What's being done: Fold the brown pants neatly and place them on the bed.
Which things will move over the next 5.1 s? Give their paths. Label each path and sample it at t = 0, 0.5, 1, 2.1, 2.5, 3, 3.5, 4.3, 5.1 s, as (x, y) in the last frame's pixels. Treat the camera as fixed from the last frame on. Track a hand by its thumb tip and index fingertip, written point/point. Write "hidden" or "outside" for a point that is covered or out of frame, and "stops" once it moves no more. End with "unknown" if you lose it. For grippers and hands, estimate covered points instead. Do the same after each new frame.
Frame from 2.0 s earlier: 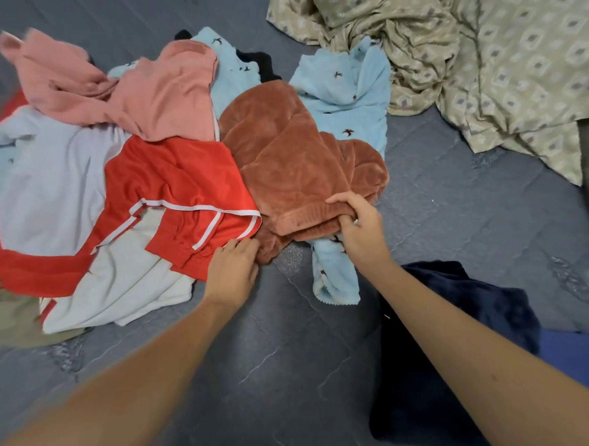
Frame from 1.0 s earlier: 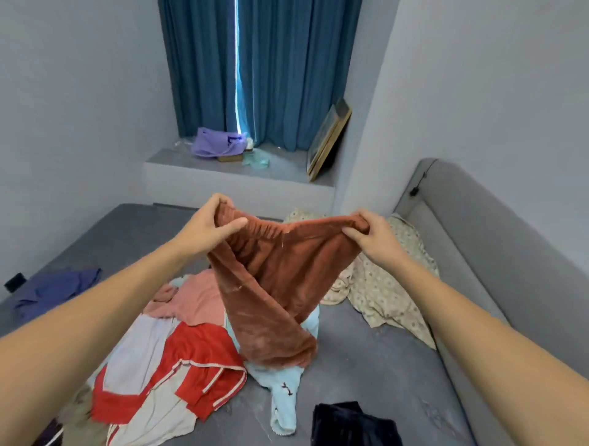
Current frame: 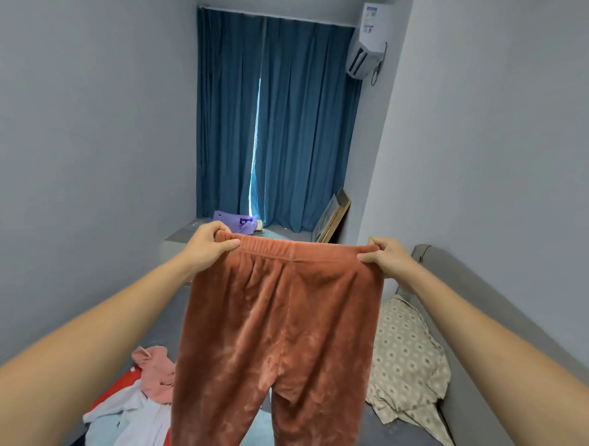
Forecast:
brown fleece pants: (279, 359) (270, 381) (258, 375) (253, 370) (195, 442) outside outside outside outside
left hand: (238, 245)/(228, 245) (257, 277)/(247, 274) (294, 266)/(284, 245) (235, 201)/(228, 186) (163, 225)/(157, 196) outside (2, 347)/(23, 340) (180, 360)/(177, 358) (165, 432)/(154, 424)
right hand: (360, 259)/(376, 253) (312, 288)/(323, 281) (290, 256)/(279, 249) (287, 217)/(286, 211) (242, 232)/(245, 223) outside (82, 360)/(98, 341) (200, 362)/(206, 356) (186, 440)/(202, 441)

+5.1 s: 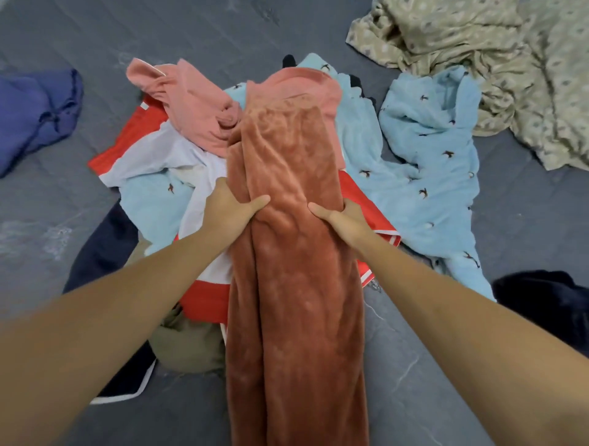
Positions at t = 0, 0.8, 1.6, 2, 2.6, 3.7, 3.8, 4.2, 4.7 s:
brown fleece pants: (294, 285) (299, 316) (297, 331) (297, 339) (295, 372) outside outside outside (303, 285)
left hand: (269, 196)/(239, 186) (292, 421)/(261, 405) (277, 439)/outside outside outside outside outside outside (298, 277)/(296, 280)
right hand: (308, 206)/(324, 204) (332, 399)/(335, 387) (316, 442)/(318, 419) outside/(321, 414) outside outside outside outside (351, 279)/(346, 275)

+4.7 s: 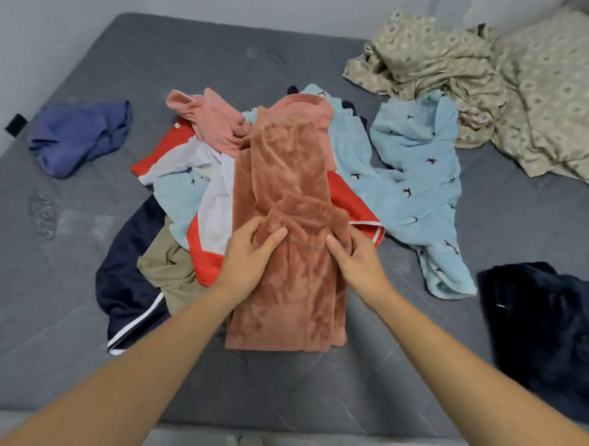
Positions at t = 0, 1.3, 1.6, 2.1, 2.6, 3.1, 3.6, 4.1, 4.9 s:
brown fleece pants: (288, 239) (288, 199) (290, 201) (334, 260) (350, 317) (363, 345) (377, 306) (344, 293) (349, 296)
left hand: (283, 230)/(281, 233) (272, 300)/(255, 255) (245, 298)/(265, 257) (310, 373)/(318, 341) (313, 436)/(342, 387) outside/(362, 404) (310, 281)/(310, 269) (331, 293)/(324, 263) (332, 284)/(315, 292)
right hand: (327, 237)/(324, 236) (314, 254)/(342, 230) (318, 271)/(335, 248) (389, 325)/(396, 292) (403, 439)/(386, 384) (445, 432)/(402, 400) (400, 266)/(398, 241) (345, 280)/(345, 252) (366, 287)/(370, 279)

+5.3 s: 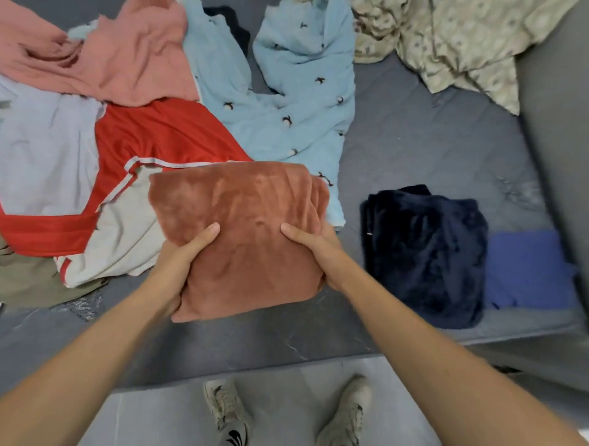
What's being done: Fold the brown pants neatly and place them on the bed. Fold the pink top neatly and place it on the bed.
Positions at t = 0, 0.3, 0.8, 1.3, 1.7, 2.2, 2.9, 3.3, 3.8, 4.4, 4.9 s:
brown fleece pants: (244, 239) (400, 223) (464, 267) (424, 266) (442, 266) (425, 258) stops
pink button-up top: (110, 57) (110, 57) (110, 57) (110, 57) (110, 57) (110, 57) (110, 57) (130, 65) (112, 66) (42, 117) (3, 150)
left hand: (218, 224)/(216, 218) (388, 205)/(367, 188) (451, 244)/(428, 196) (430, 255)/(429, 226) (443, 251)/(439, 220) (309, 243)/(293, 206) (0, 133)/outside (56, 94)/(53, 63) (18, 82)/(9, 89) outside unknown
right hand: (279, 228)/(291, 211) (469, 218)/(467, 193) (505, 254)/(550, 216) (438, 254)/(448, 224) (457, 251)/(464, 217) (333, 224)/(330, 182) (56, 130)/(51, 89) (105, 113)/(99, 90) (88, 75)/(99, 89) outside unknown

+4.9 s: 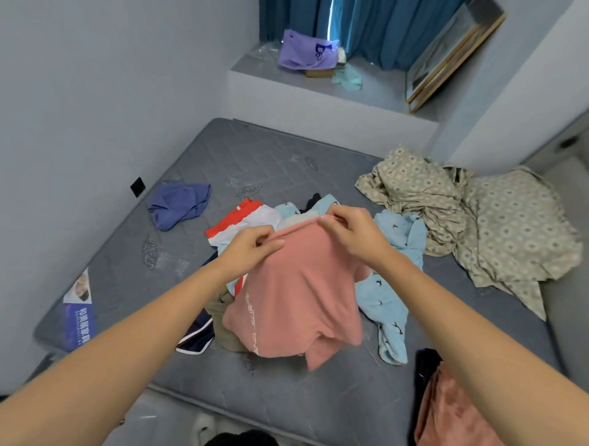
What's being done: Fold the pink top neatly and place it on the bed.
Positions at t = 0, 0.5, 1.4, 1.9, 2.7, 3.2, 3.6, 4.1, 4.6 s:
pink button-up top: (296, 294) (286, 227) (285, 245) (304, 257) (306, 261) (319, 262) (333, 253) (334, 252) (357, 252)
left hand: (284, 242)/(262, 248) (272, 195)/(250, 201) (300, 182)/(291, 176) (298, 137)/(298, 123) (329, 173)/(322, 179) (320, 210)/(312, 200) (310, 175)/(300, 177) (298, 192)/(303, 185) (317, 213)/(313, 208)
right hand: (322, 217)/(332, 230) (332, 134)/(334, 149) (318, 187)/(325, 195) (321, 144)/(313, 153) (401, 176)/(411, 213) (356, 184)/(356, 183) (389, 184)/(393, 180) (365, 141)/(357, 146) (407, 118)/(397, 134)

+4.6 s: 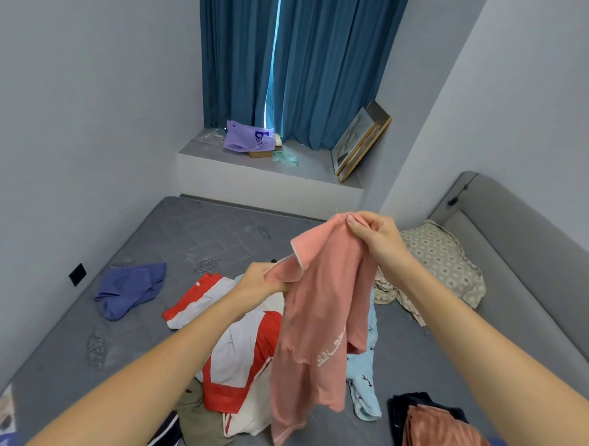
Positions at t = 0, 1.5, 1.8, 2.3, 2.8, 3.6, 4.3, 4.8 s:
pink button-up top: (322, 313) (312, 310) (313, 313) (293, 290) (293, 296) (290, 310) (296, 321) (211, 425)
left hand: (293, 287)/(287, 283) (282, 241)/(281, 235) (333, 261)/(327, 240) (310, 227)/(310, 224) (313, 228)/(304, 225) (298, 226)/(305, 216) (238, 220)/(243, 222) (173, 382)/(149, 352)
right hand: (347, 217)/(342, 226) (348, 245)/(343, 251) (329, 238)/(315, 234) (337, 248)/(342, 223) (306, 235)/(308, 222) (325, 242)/(314, 230) (343, 281)/(325, 256) (280, 336)/(328, 360)

